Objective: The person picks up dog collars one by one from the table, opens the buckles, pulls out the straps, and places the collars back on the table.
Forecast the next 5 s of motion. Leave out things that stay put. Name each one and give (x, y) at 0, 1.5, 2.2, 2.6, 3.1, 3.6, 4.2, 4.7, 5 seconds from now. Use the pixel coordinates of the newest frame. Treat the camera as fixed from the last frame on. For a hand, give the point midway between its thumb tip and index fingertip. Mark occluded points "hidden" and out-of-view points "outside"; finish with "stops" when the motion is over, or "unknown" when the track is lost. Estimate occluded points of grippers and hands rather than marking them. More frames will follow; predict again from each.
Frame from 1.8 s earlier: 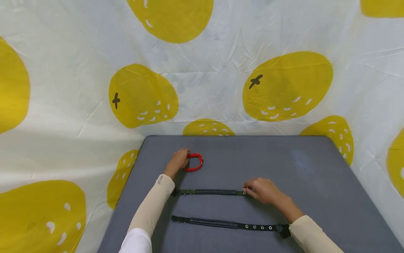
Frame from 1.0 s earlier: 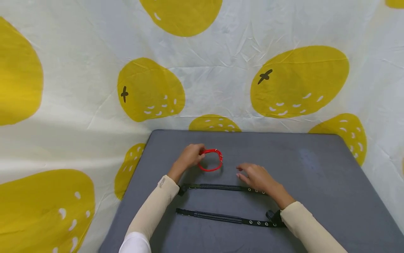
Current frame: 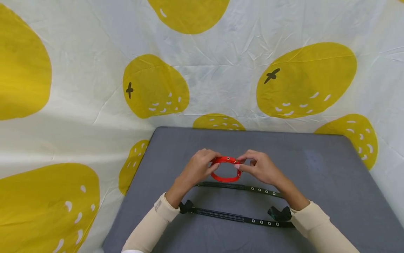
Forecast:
red dog collar: (225, 169) (226, 174) (227, 173) (226, 176) (225, 177) (224, 179) (225, 177) stops
left hand: (225, 163) (233, 177) (233, 171) stops
right hand: (240, 166) (237, 179) (242, 172) (240, 177) (237, 176) (238, 177) (241, 175) stops

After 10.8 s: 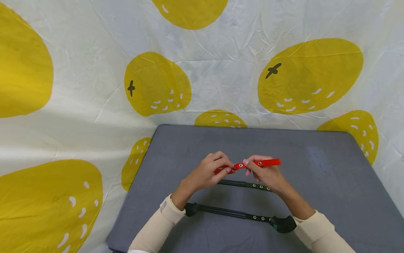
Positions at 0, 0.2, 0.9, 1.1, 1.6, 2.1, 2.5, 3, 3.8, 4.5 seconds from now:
red dog collar: (235, 168) (236, 168) (235, 168) (232, 167) (229, 170) (230, 171) (230, 171) (229, 174) (231, 176) (233, 178)
left hand: (236, 170) (236, 175) (238, 172) (237, 170) (233, 167) (235, 165) (232, 163) (233, 166) (236, 166) (239, 169)

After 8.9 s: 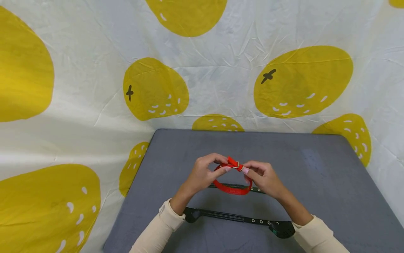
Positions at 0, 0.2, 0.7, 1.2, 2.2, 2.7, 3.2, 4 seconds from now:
red dog collar: (232, 179) (233, 180) (233, 185) (234, 185) (234, 192) (237, 189) (238, 192) (236, 200)
left hand: (233, 169) (233, 168) (236, 175) (241, 180) (238, 182) stops
right hand: (247, 173) (247, 175) (248, 182) (249, 183) (242, 185) stops

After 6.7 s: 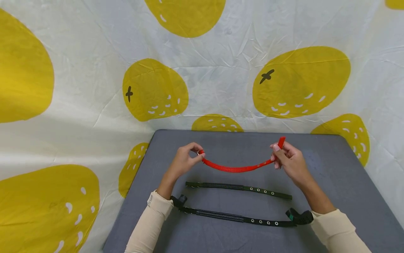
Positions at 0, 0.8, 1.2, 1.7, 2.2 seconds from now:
red dog collar: (239, 169) (235, 160) stops
left hand: (208, 154) (199, 150) (198, 151) (193, 152) (192, 155)
right hand: (276, 149) (274, 148) (275, 150) (280, 149) (286, 153)

